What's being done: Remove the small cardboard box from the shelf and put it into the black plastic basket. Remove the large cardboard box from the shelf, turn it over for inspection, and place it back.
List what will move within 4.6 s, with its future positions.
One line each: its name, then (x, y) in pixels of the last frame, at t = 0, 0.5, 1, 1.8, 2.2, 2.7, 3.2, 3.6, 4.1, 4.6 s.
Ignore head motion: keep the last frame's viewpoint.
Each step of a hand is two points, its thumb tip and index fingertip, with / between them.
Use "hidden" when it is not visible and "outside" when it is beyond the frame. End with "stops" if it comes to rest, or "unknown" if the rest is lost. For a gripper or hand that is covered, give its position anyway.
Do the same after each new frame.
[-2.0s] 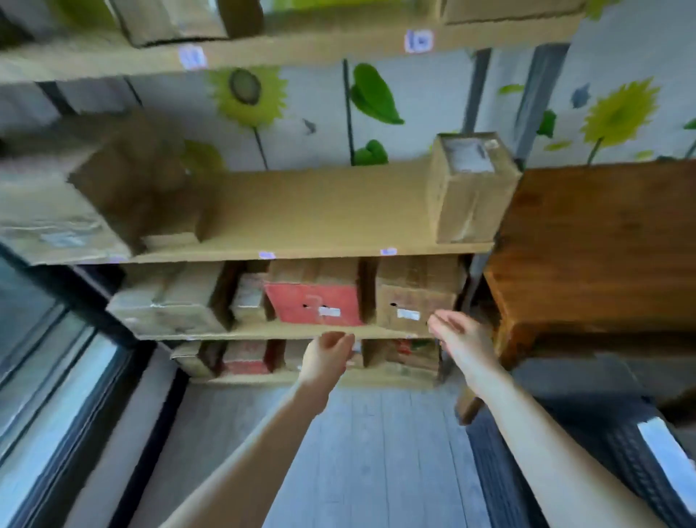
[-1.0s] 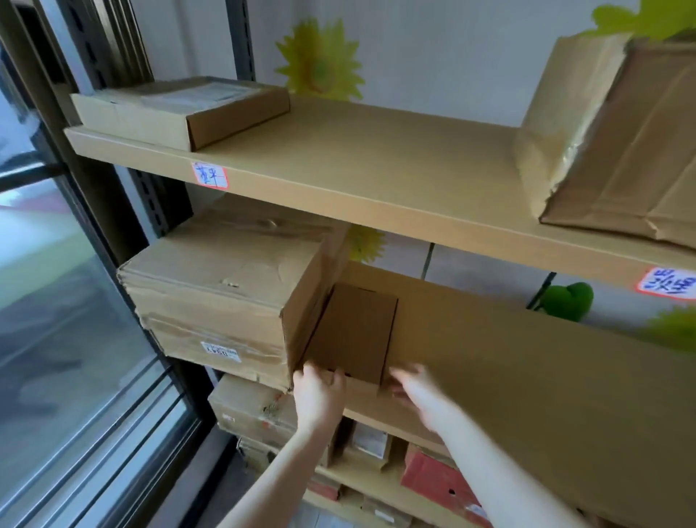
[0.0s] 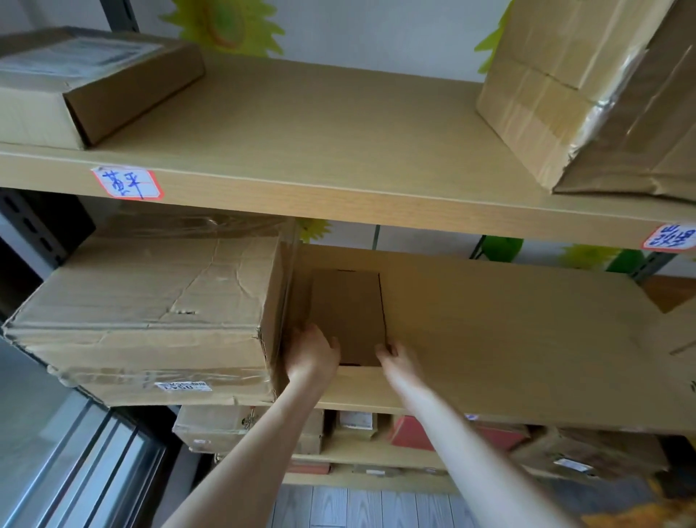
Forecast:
small flat cardboard box: (347, 319) (388, 308) (388, 329) outside outside outside outside outside outside hidden
left hand: (327, 333)/(309, 334) (390, 349)/(370, 315) (354, 370)/(337, 346) outside outside outside outside outside outside outside
right hand: (377, 344)/(386, 337) (399, 324)/(386, 338) (426, 354)/(425, 345) outside unknown

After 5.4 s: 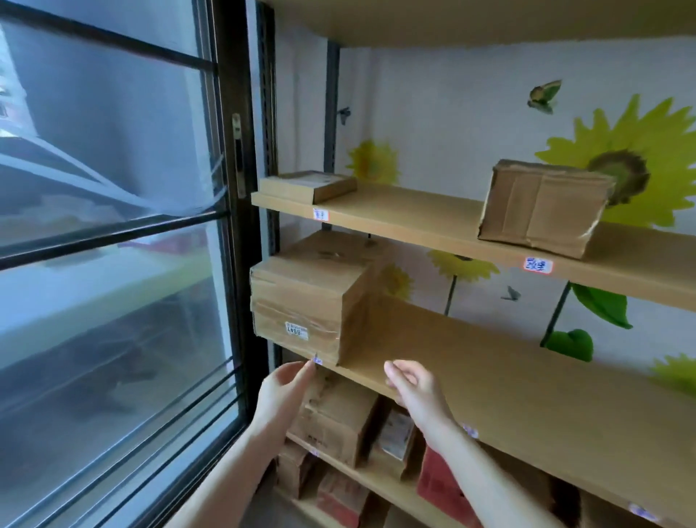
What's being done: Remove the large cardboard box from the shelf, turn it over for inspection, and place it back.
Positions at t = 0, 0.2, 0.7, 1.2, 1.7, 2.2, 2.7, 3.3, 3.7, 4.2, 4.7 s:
large taped cardboard box labeled 0947: (321, 294) (321, 294) (316, 304) (325, 312) (340, 316) (366, 330) (354, 331) (342, 311) (346, 303) (347, 313) (347, 313)
large cardboard box with printed handling symbols: (335, 416) (335, 416) (335, 416) (335, 416) (335, 416) (335, 416) (335, 416) (335, 416) (335, 416) (335, 416) (317, 412)
left hand: (314, 362)/(313, 364) (285, 318)/(287, 322) (261, 262)/(253, 275) (266, 264)/(261, 266) (297, 277)/(311, 268) (284, 281)/(290, 263) (276, 301)/(268, 283) (266, 290)/(265, 275) (274, 279)/(270, 278) (268, 374)/(259, 376) (274, 387)/(267, 392)
right hand: (385, 365)/(384, 365) (357, 312)/(364, 311) (341, 281)/(355, 287) (348, 295)/(362, 303) (375, 346)/(381, 351) (374, 305)/(390, 308) (377, 375)/(365, 366) (351, 312)/(336, 315) (355, 302)/(342, 304) (348, 420)/(343, 417) (345, 424)/(364, 435)

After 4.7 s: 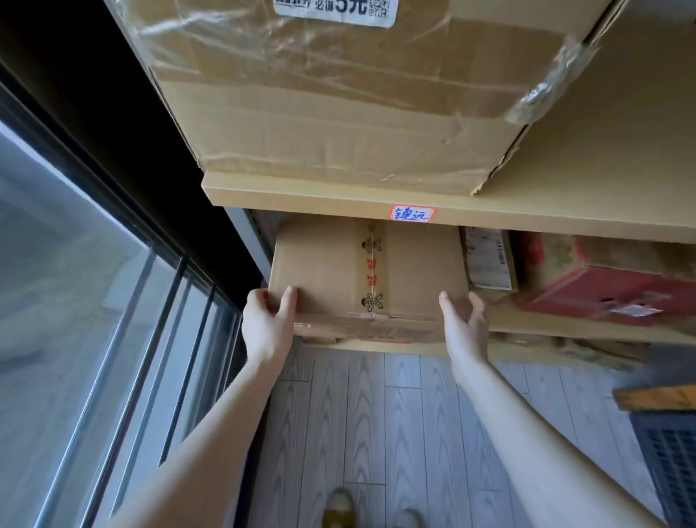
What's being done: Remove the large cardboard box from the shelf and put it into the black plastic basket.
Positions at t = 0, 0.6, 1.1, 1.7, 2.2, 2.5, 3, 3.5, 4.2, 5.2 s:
large cardboard box with printed handling symbols: (370, 281) (352, 309) (371, 339) (399, 328) (407, 315) (405, 347) (535, 469) outside outside outside
left hand: (288, 284)/(276, 293) (325, 363)/(326, 340) (296, 342)/(283, 337) (388, 386)/(362, 342) (314, 353)/(320, 375) (290, 379)/(289, 413) (374, 447)/(341, 462) outside outside outside
right hand: (446, 291)/(469, 288) (433, 379)/(427, 380) (450, 316)/(409, 305) (521, 336)/(510, 314) (529, 308)/(523, 310) (523, 372)/(498, 394) outside outside outside outside

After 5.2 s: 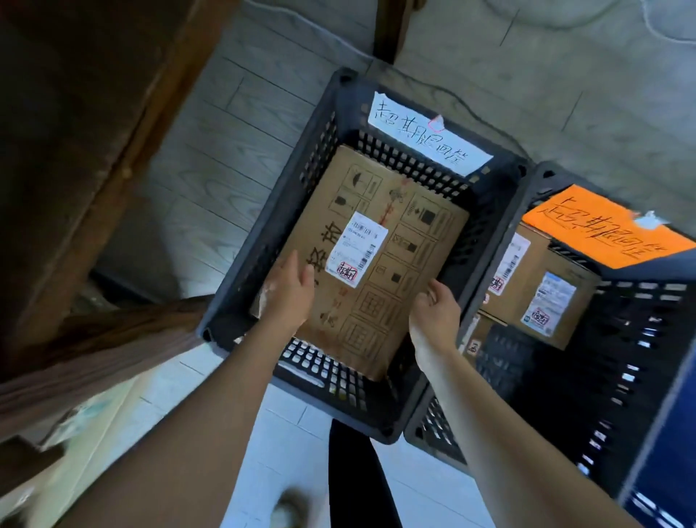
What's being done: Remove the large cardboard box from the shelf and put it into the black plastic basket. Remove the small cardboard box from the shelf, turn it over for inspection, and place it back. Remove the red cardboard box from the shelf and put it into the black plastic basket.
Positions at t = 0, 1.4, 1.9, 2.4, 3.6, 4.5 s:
large cardboard box with printed handling symbols: (362, 261) hidden hidden hidden (341, 306) (341, 306)

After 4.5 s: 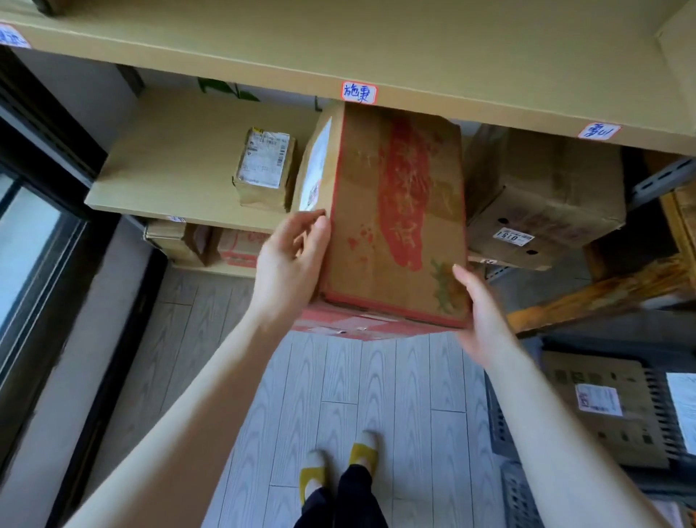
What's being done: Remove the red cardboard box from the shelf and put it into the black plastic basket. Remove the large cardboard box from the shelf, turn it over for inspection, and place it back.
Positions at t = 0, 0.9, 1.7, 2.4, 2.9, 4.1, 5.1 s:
red-sided cardboard box: (383, 218) (389, 240) (478, 425) outside (642, 418) (660, 407) (660, 407)
large cardboard box with holes and purple print: (544, 196) (544, 196) (544, 196) (544, 196) (544, 196) (544, 196) (466, 211)
left hand: (322, 218)/(331, 218) (311, 250)/(302, 282) (439, 394)/(393, 391) outside/(674, 356) (626, 370)/(617, 351) (516, 314)/(498, 302) (529, 265)/(530, 250)
right hand: (449, 267)/(434, 262) (496, 295)/(485, 286) (610, 477)/(534, 461) outside (668, 480)/(654, 468) (594, 322)/(592, 326) (537, 256)/(520, 262)

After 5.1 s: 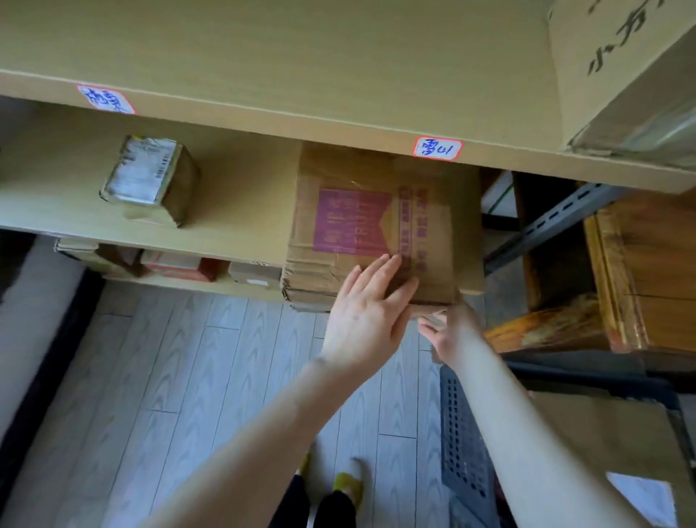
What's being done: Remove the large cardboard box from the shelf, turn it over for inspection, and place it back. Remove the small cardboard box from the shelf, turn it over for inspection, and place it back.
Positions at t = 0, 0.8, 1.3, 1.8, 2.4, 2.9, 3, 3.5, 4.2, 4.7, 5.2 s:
large cardboard box with holes and purple print: (372, 231) (349, 239) (404, 246) (461, 210) (485, 216) (485, 216) (485, 216) (485, 216) (485, 216) (485, 216) hidden
small cardboard box with green and red print: (403, 294) (403, 294) (403, 294) (403, 294) (403, 294) (399, 285) (400, 284) (386, 288) (398, 298) (391, 300) (398, 288)
left hand: (403, 307)/(408, 287) (327, 273)/(263, 252) (307, 275)/(322, 270) (399, 198)/(405, 191) (366, 265)/(384, 273) (367, 284)/(361, 296) (372, 283)/(366, 296) (373, 306)/(366, 288) (376, 313)/(372, 314) (357, 307)/(356, 305) (367, 290)/(366, 283)
right hand: (440, 288)/(427, 292) (419, 325)/(414, 325) (452, 319)/(433, 322) (532, 241)/(523, 250) (497, 297)/(483, 299) (423, 301)/(431, 307) (423, 303)/(429, 305) (400, 317)/(399, 314) (432, 316)/(425, 314) (426, 332)/(418, 328) (423, 317)/(418, 312)

